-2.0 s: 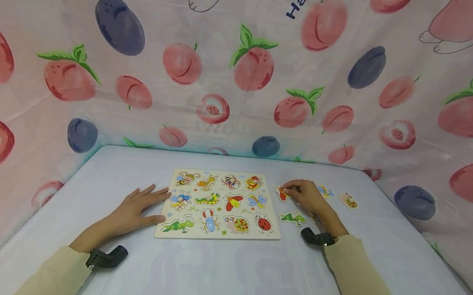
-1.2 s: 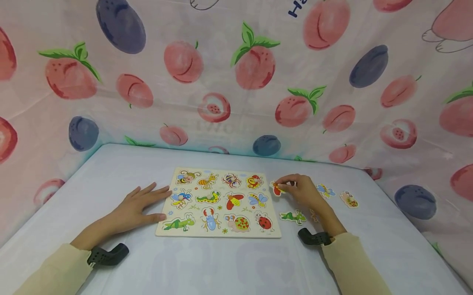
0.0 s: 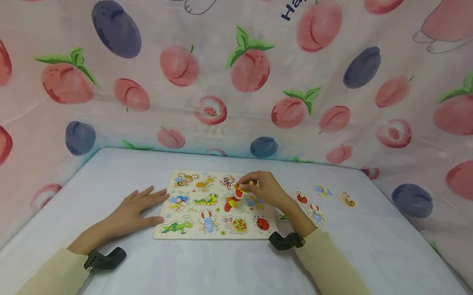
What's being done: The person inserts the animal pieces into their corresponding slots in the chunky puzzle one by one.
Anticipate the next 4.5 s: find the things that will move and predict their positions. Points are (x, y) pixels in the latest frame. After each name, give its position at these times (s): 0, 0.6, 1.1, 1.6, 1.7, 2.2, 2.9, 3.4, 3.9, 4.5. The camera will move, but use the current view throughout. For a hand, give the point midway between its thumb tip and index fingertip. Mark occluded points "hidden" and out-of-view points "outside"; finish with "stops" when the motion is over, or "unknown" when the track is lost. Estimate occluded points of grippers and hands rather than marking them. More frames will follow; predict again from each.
red and yellow firefly puzzle piece: (239, 192) (230, 202) stops
right hand: (240, 187) (230, 197) stops

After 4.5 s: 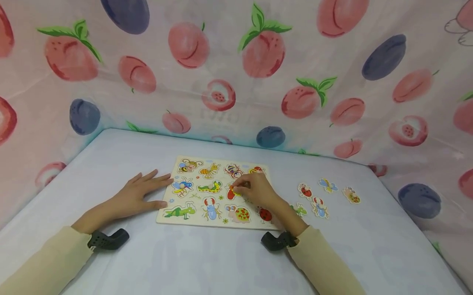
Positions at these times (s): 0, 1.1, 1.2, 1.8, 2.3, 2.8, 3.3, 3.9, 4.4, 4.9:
blue butterfly puzzle piece: (328, 185) (328, 185) (328, 185) (328, 185) (328, 185) (326, 185) (325, 184) (324, 183) (320, 179) (310, 176)
right hand: (234, 189) (259, 175) (266, 173) (311, 170) (328, 176) (331, 184) (331, 184) (329, 182) (325, 179) (315, 177)

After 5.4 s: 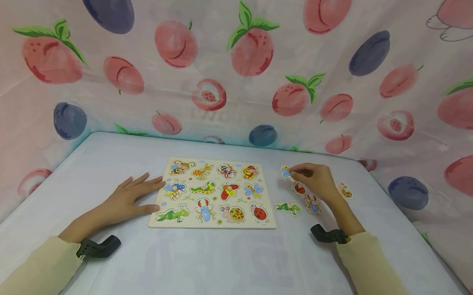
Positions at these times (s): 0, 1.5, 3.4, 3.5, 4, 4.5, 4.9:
blue butterfly puzzle piece: (287, 173) (252, 188) stops
right hand: (292, 173) (258, 187) (255, 189) (255, 189) (255, 189) (265, 183) (281, 171)

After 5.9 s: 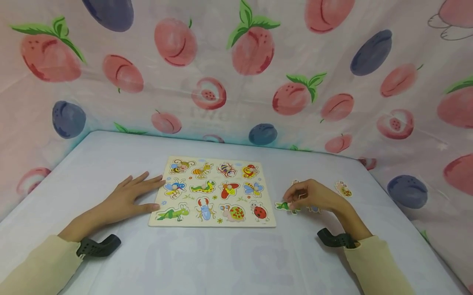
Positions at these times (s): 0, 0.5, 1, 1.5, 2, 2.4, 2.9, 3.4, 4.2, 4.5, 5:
green grasshopper puzzle piece: (286, 206) (286, 206) (286, 207) (285, 206) (282, 202) (274, 203) (256, 198) (240, 195) (216, 195) (205, 197) (187, 201)
right hand: (288, 203) (290, 205) (289, 207) (287, 205) (285, 200) (276, 201) (259, 196) (244, 194) (221, 193) (209, 194) (191, 199)

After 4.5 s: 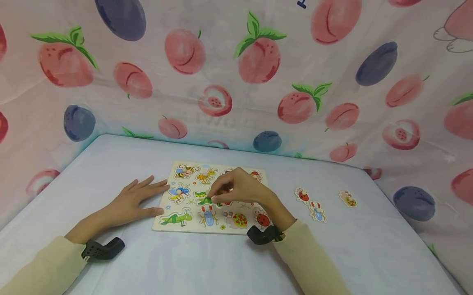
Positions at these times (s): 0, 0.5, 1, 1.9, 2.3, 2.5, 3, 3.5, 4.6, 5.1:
green grasshopper puzzle piece: (208, 202) (191, 206) (176, 213) (171, 218) (172, 218) (172, 218) (172, 219) (172, 220) (173, 219) (176, 218)
right hand: (213, 199) (195, 204) (181, 209) (177, 215) (176, 215) (177, 215) (177, 217) (176, 218) (178, 213) (205, 200)

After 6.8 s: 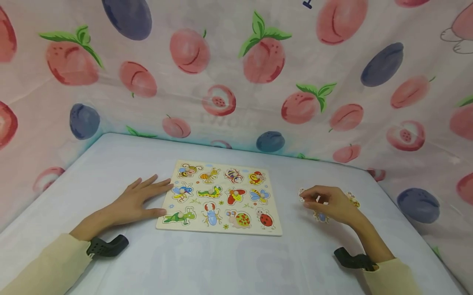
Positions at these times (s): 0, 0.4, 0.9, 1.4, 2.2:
right hand: (304, 201) (321, 206) stops

